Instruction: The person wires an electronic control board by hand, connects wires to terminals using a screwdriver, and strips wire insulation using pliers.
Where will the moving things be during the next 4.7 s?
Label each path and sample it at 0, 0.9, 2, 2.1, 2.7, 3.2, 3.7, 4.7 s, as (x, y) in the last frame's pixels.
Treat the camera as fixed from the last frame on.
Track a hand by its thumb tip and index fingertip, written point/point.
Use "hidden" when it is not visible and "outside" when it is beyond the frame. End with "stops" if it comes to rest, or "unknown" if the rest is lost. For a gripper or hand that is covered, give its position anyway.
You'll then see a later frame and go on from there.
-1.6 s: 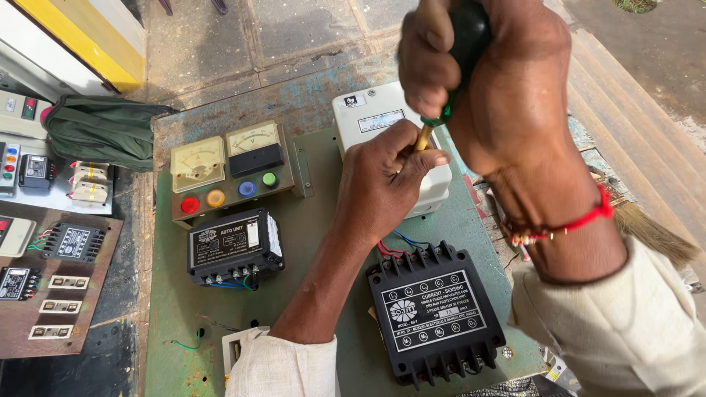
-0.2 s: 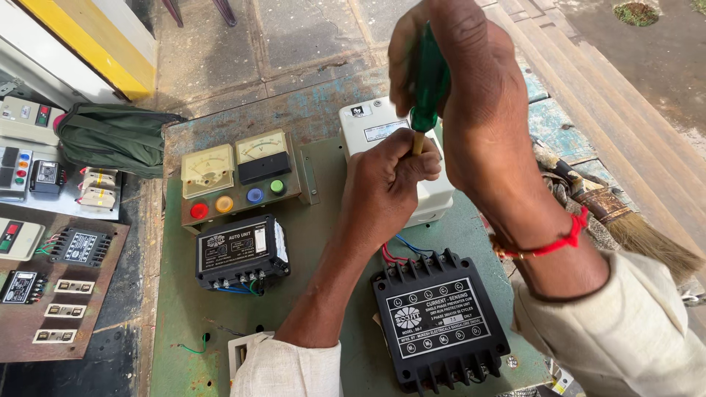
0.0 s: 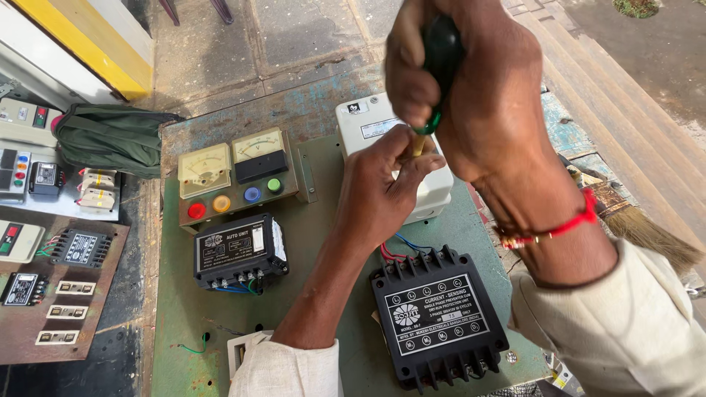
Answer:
green-handled screwdriver: (426, 121) (425, 117) (431, 116) (418, 126) (404, 118) (418, 112) (412, 73) (378, 29)
left hand: (436, 156)/(430, 149) (429, 154)/(428, 149) (429, 157)/(429, 145) (424, 155)/(424, 150) (419, 160)/(421, 158) (417, 164)/(416, 152) (404, 143)/(397, 135) (379, 81)/(386, 84)
right hand: outside/(420, 78) outside/(404, 64) outside/(404, 71) (437, 28)/(394, 55) (388, 138)/(396, 86) (394, 149)/(399, 109) (406, 77)/(392, 53) (360, 2)/(355, 0)

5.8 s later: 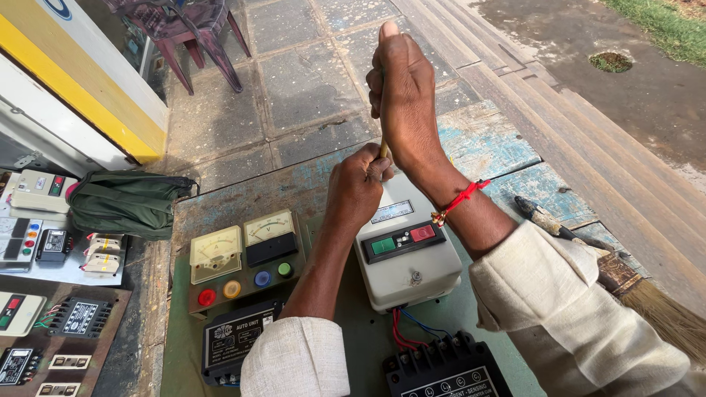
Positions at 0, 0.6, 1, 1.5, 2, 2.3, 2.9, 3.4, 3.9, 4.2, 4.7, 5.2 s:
green-handled screwdriver: (384, 124) (374, 117) (384, 123) (381, 117) (387, 107) (376, 114) (382, 110) (383, 105) (380, 102) (380, 104) (412, 139) (422, 262)
left hand: (386, 159)/(390, 163) (386, 161)/(388, 162) (388, 156)/(387, 160) (390, 157)/(389, 158) (387, 157)/(388, 161) (385, 154)/(380, 161) (384, 158)/(385, 159) (385, 155)/(387, 154) (381, 156)/(391, 149) (383, 160)/(390, 149) (376, 182)/(383, 169) (385, 178)/(378, 164)
right hand: (392, 28)/(379, 74) (370, 19)/(366, 90) (387, 24)/(371, 82) (396, 40)/(369, 90) (379, 73)/(370, 100) (364, 129)/(371, 122) (375, 142)/(372, 127) (379, 138)/(372, 119) (375, 141)/(373, 122) (376, 139)/(372, 120) (403, 159)/(397, 155) (409, 293)/(403, 254)

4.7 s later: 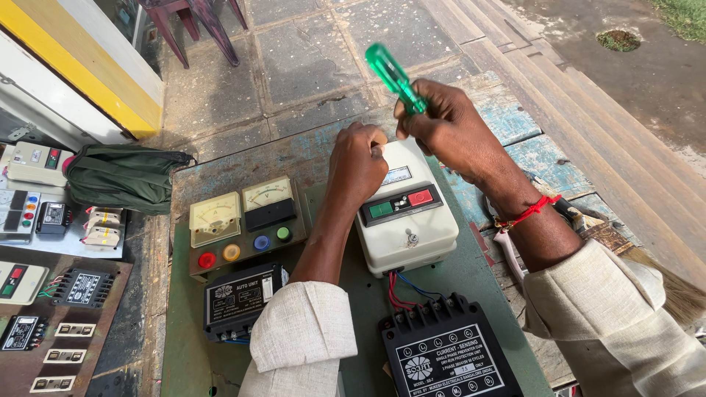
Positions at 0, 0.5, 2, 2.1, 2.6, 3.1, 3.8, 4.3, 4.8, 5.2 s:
green-handled screwdriver: (415, 105) (424, 228) (343, 169) (311, 175) (330, 184) (347, 186) (352, 200) stops
white starter box cover with red and green buttons: (404, 205) (404, 205) (404, 205) (404, 205) (406, 202) (491, 117) (473, 140) stops
left hand: (378, 152)/(385, 140) (387, 148)/(380, 134) (311, 139)/(335, 143) (284, 138)/(308, 147) (343, 182)/(338, 189) (360, 191)/(350, 189) (365, 219)/(338, 174) (366, 223)/(339, 175) (367, 223)/(340, 173) (366, 216)/(340, 173)
right hand: (405, 126)/(399, 121) (410, 256)/(405, 220) (361, 171)/(377, 143) (351, 194)/(384, 129) (362, 200)/(376, 142) (455, 117)/(461, 56) (448, 143)/(441, 96) (412, 156)/(404, 150) stops

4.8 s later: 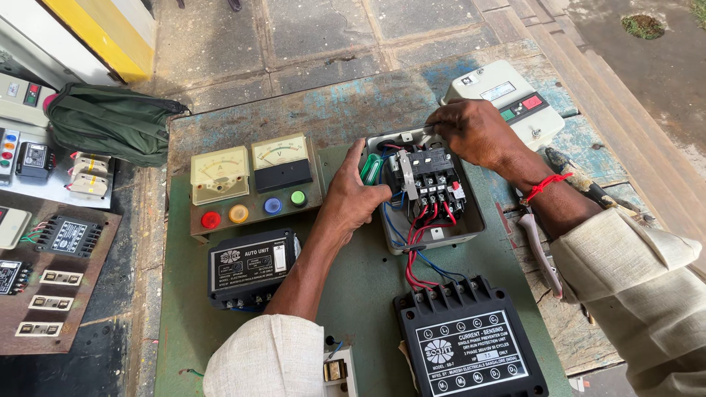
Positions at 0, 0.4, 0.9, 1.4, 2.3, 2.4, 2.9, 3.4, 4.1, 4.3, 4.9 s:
green-handled screwdriver: (372, 171) (371, 168) (404, 164) (540, 219) (541, 205) (536, 206) (495, 199) (518, 234) stops
green metal control board with mounted components: (357, 285) (357, 285) (357, 285) (357, 285) (357, 285) (357, 285) (357, 285) (357, 285) (357, 285) (357, 285) (273, 256)
left hand: (383, 196)/(356, 140) (380, 189)/(355, 139) (430, 125)/(424, 117) (483, 345)/(464, 250) (425, 247)/(416, 204) (419, 227)/(412, 191) (424, 241)/(417, 199) (463, 375)/(466, 294) outside/(463, 359) (450, 395)/(465, 360) (450, 296)/(453, 277)
right hand: (439, 130)/(429, 123) (438, 129)/(430, 120) (436, 203)/(421, 181) (541, 237)/(543, 222) (524, 204)/(521, 199) (511, 188)/(510, 191) (477, 204)/(489, 196) (511, 251)/(520, 211) outside/(479, 359) outside/(472, 349) (533, 283)/(568, 220)

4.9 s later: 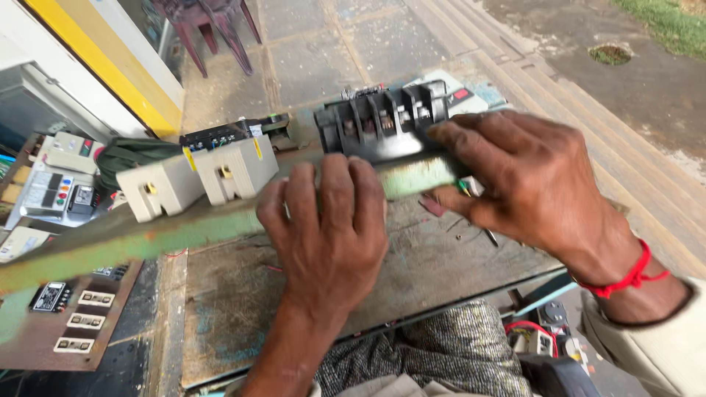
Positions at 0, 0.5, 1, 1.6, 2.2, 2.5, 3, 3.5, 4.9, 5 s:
green metal control board with mounted components: (265, 193) (269, 81) (270, 68) (257, 69) (256, 67) (260, 62) (260, 66) (258, 67) (262, 72) (264, 73)
left hand: (363, 177)/(356, 155) (355, 35)/outside (350, 6)/outside (327, 6)/outside (283, 37)/outside (283, 23)/outside (266, 38)/outside (280, 41)/outside (331, 65)/(306, 41) (338, 72)/(309, 50)
right hand: (435, 184)/(439, 130) (414, 22)/outside (358, 146)/(355, 147) (355, 143)/(353, 150) (350, 143)/(350, 153) (353, 143)/(352, 153) (355, 143)/(352, 153) (354, 142)/(352, 152) (358, 145)/(355, 151) (359, 146)/(354, 151)

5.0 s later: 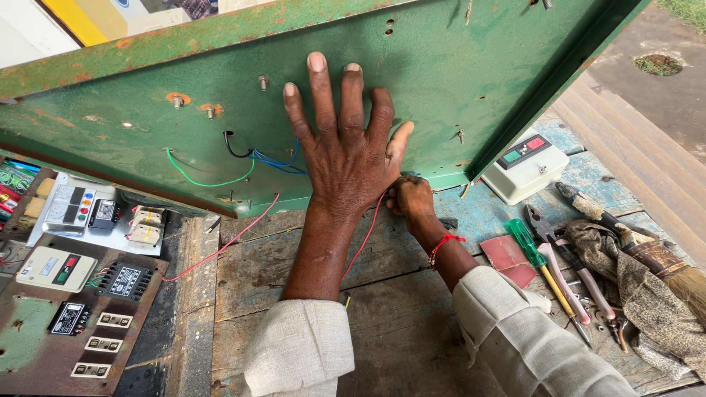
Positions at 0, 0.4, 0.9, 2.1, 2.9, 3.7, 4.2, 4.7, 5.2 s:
left hand: (402, 120)/(374, 98) (379, 108)/(371, 122) (381, 117)/(374, 127) (394, 111)/(384, 139) (391, 112)/(385, 137) (389, 111)/(385, 132) (391, 109)/(383, 138) stops
right hand: (397, 179)/(390, 183) (394, 181)/(388, 184) (393, 181)/(388, 185) (393, 178)/(386, 182) (393, 180)/(387, 183) (394, 142)/(388, 153) (403, 136)/(392, 145) (395, 142)/(385, 148) (393, 145)/(379, 147)

